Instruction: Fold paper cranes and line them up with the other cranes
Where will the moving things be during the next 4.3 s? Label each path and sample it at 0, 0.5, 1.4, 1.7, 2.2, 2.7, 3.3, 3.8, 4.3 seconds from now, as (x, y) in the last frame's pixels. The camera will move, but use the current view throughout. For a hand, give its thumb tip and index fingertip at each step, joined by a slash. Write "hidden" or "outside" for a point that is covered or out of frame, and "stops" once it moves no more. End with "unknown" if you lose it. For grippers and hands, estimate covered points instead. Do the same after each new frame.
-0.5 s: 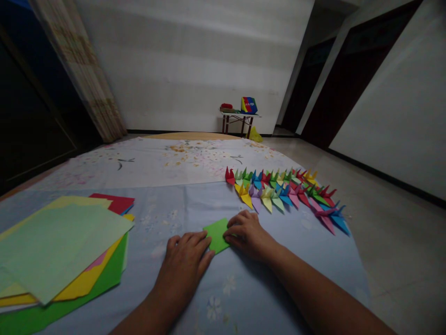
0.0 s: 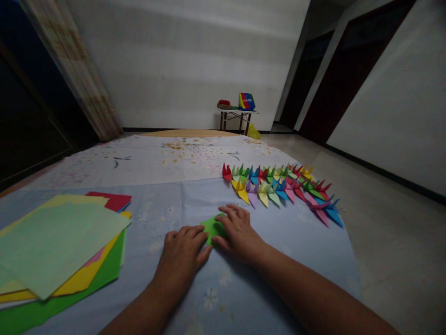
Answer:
green folded origami paper: (215, 231) (218, 231) (218, 231) (218, 231) (216, 231) (215, 236) (220, 242) (205, 225) (211, 231)
left hand: (208, 247)/(210, 239) (207, 246)/(210, 237) (208, 247)/(210, 237) (208, 247)/(210, 238) (204, 245)/(204, 223) (204, 240)/(201, 222) (205, 237)/(203, 216) (203, 247)/(214, 232) (213, 250)/(216, 240)
right hand: (215, 240)/(216, 221) (238, 228)/(238, 202) (239, 231)/(239, 205) (219, 236)/(220, 210) (224, 232)/(222, 210) (223, 231)/(217, 209) (222, 232)/(216, 224) (222, 230)/(222, 232) (235, 232)/(228, 229)

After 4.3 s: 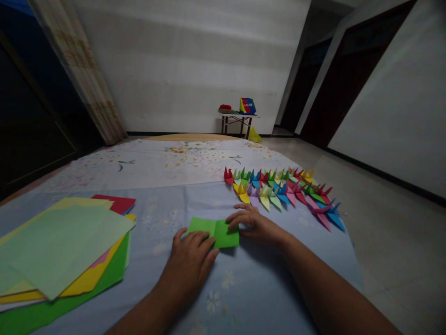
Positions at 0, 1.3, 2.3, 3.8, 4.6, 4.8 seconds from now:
left hand: (215, 252)/(218, 243) (221, 263)/(226, 250) (222, 259)/(227, 250) (218, 264)/(227, 250) (217, 264)/(221, 260) (217, 254)/(221, 251)
right hand: (236, 235)/(230, 232) (227, 231)/(226, 225) (228, 232)/(233, 206) (236, 229)/(242, 206) (228, 236)/(233, 230) (228, 236)/(232, 230)

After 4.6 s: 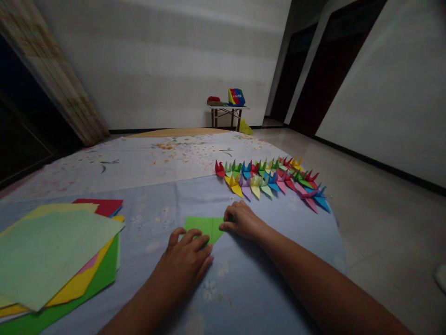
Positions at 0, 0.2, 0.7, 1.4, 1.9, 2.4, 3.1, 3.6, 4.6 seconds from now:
green folded origami paper: (206, 230) (207, 228) (206, 230) (199, 218) (214, 226) (213, 228) (213, 229) (212, 229) (209, 228)
left hand: (211, 256)/(215, 252) (211, 247)/(215, 243) (215, 247)/(214, 240) (191, 219)/(193, 221) (200, 230)/(193, 223) (205, 241)/(209, 231) (203, 240)/(208, 231) (213, 248)/(213, 237) (211, 259)/(218, 239)
right hand: (222, 228)/(226, 222) (221, 228)/(226, 222) (220, 227)/(220, 220) (223, 207)/(217, 205) (221, 219)/(220, 214) (222, 225)/(217, 212) (232, 230)/(224, 227) (230, 225)/(224, 226) (222, 223)/(217, 217)

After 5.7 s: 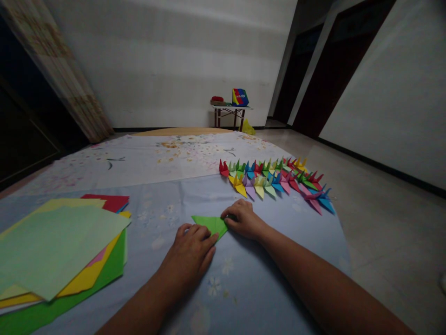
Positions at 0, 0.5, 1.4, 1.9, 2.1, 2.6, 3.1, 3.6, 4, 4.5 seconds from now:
green folded origami paper: (212, 226) (213, 226) (213, 226) (215, 225) (214, 226) (215, 227) (214, 226) (215, 227) (214, 225) (217, 206)
left hand: (213, 248)/(221, 238) (205, 252)/(223, 238) (205, 253)/(224, 240) (204, 253)/(223, 241) (204, 255)/(223, 241) (199, 259)/(218, 248) (200, 257)/(218, 249) (206, 254)/(213, 246) (200, 242)/(205, 234) (212, 216)/(206, 206)
right hand: (227, 220)/(221, 219) (226, 220)/(221, 218) (223, 225)/(225, 201) (244, 209)/(242, 191) (224, 225)/(227, 198) (234, 222)/(235, 199) (228, 224)/(227, 204) (224, 226)/(223, 212) (225, 231)/(225, 221) (228, 216)/(232, 214)

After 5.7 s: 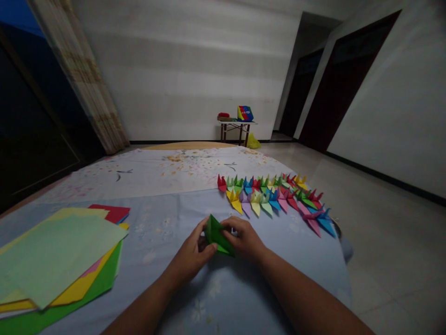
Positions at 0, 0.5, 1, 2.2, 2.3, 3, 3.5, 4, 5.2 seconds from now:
green folded origami paper: (217, 236) (216, 242) (219, 246) (210, 250) (211, 247) (210, 253) (220, 241) stops
left hand: (217, 243)/(214, 219) (205, 242)/(215, 224) (206, 257)/(219, 242) (211, 232)/(212, 230) (211, 231)/(211, 229) (211, 231)/(211, 233) (215, 248)/(218, 231) (228, 270)/(224, 241) (226, 270)/(222, 248)
right hand: (224, 232)/(218, 231) (229, 237)/(219, 233) (231, 241)/(218, 236) (220, 236)/(220, 233) (220, 235)/(220, 231) (219, 236)/(220, 235) (230, 229)/(230, 233) (228, 232)/(220, 223) (233, 236)/(219, 224)

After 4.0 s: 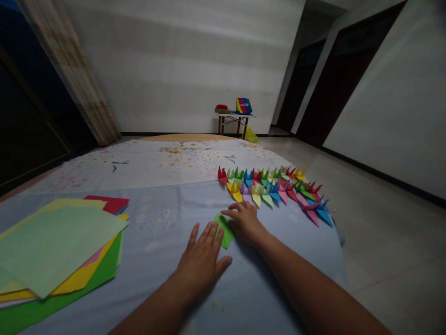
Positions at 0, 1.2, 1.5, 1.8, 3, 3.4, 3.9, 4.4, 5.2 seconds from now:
left hand: (231, 258)/(225, 231) (229, 258)/(224, 238) (228, 258)/(224, 238) (228, 259)/(225, 239) (217, 240)/(218, 231) (216, 241)/(218, 232) (213, 238)/(218, 231) (213, 240)/(218, 232) (213, 243)/(217, 232)
right hand: (230, 222)/(221, 213) (234, 226)/(221, 215) (241, 231)/(227, 223) (248, 228)/(240, 231) (230, 224)/(226, 214) (236, 232)/(225, 227) (237, 238)/(227, 231) (237, 233)/(229, 229) (231, 235)/(227, 230)

